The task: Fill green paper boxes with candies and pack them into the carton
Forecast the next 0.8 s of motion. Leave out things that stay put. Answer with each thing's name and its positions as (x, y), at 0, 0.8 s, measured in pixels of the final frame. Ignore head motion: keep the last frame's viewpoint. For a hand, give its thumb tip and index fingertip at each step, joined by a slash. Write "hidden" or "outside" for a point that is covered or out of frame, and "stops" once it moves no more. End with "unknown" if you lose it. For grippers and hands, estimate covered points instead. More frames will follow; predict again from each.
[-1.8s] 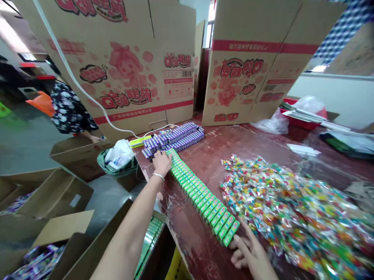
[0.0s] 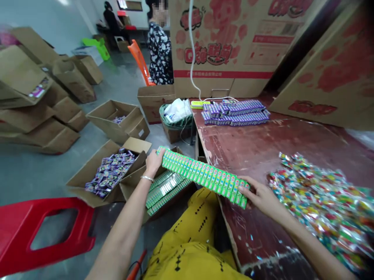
long row of green candy boxes: (202, 174) (162, 174)
left hand: (164, 150)/(159, 153) (142, 185)/(145, 190)
right hand: (240, 188)/(237, 180) (176, 159)/(175, 158)

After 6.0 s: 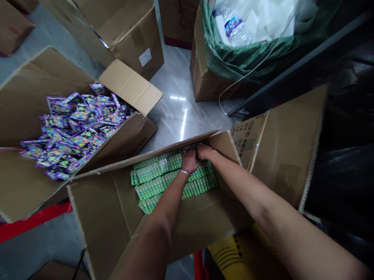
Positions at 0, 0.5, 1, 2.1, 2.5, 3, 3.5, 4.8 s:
left hand: (201, 161)/(196, 149) (201, 160)/(197, 147) (202, 161)/(198, 148) (202, 162)/(200, 149) (201, 160)/(198, 149) (198, 160)/(199, 148) (203, 159)/(201, 150) (164, 163)/(164, 158)

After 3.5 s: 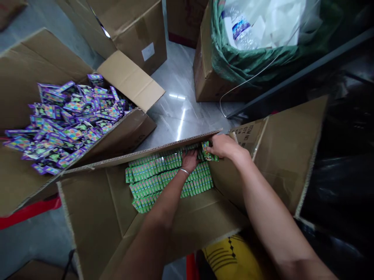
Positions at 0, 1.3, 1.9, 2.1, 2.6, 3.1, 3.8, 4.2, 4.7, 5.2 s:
left hand: (201, 160)/(199, 150) (162, 162)/(162, 157) (132, 173)/(137, 163) (137, 173)/(139, 165) (137, 175)/(138, 164) (133, 176)/(141, 164) (148, 176)/(153, 164) (153, 176)/(160, 163) (170, 170)/(174, 158) (180, 166)/(185, 155)

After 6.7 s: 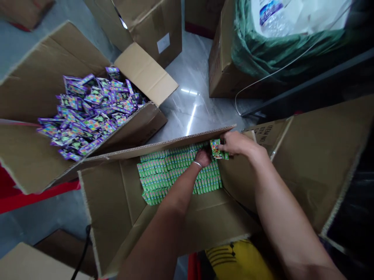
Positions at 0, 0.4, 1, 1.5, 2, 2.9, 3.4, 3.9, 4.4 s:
small bunch of green candy boxes: (219, 149) (219, 150) (218, 149) (219, 150) (219, 149) (217, 161) (242, 277) hidden hidden
left hand: (212, 157)/(214, 152) (197, 155)/(199, 147) (184, 158)/(182, 154) (167, 158)/(165, 157) (184, 158)/(182, 151) (173, 173)/(174, 172) unknown
right hand: (218, 148)/(223, 147) (218, 148)/(222, 146) (217, 148)/(221, 145) (217, 149)/(222, 146) (217, 149)/(222, 146) (216, 161)/(221, 159) outside/(249, 247) unknown

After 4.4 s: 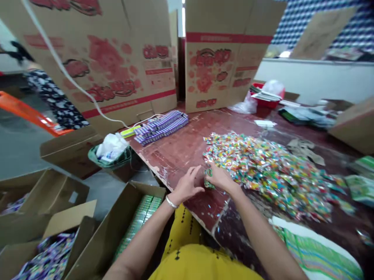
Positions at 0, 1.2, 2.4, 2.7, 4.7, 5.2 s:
pile of colorful wrapped candies: (266, 167) (266, 167) (261, 163) (260, 165) hidden (256, 176)
left hand: (204, 191)/(201, 168) (202, 190)/(209, 169) (216, 163)/(208, 151) (226, 136)/(219, 133) unknown
right hand: (207, 176)/(210, 165) (227, 186)/(226, 180) (243, 173)/(239, 167) (230, 171)/(229, 157) unknown

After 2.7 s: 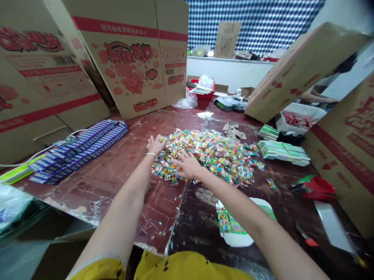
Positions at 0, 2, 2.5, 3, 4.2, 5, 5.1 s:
fanned stack of flat green boxes: (247, 220) (247, 220) (247, 220) (246, 218) (236, 219) (230, 218) (229, 219)
pile of colorful wrapped candies: (205, 156) hidden (206, 165) hidden (204, 166) stops

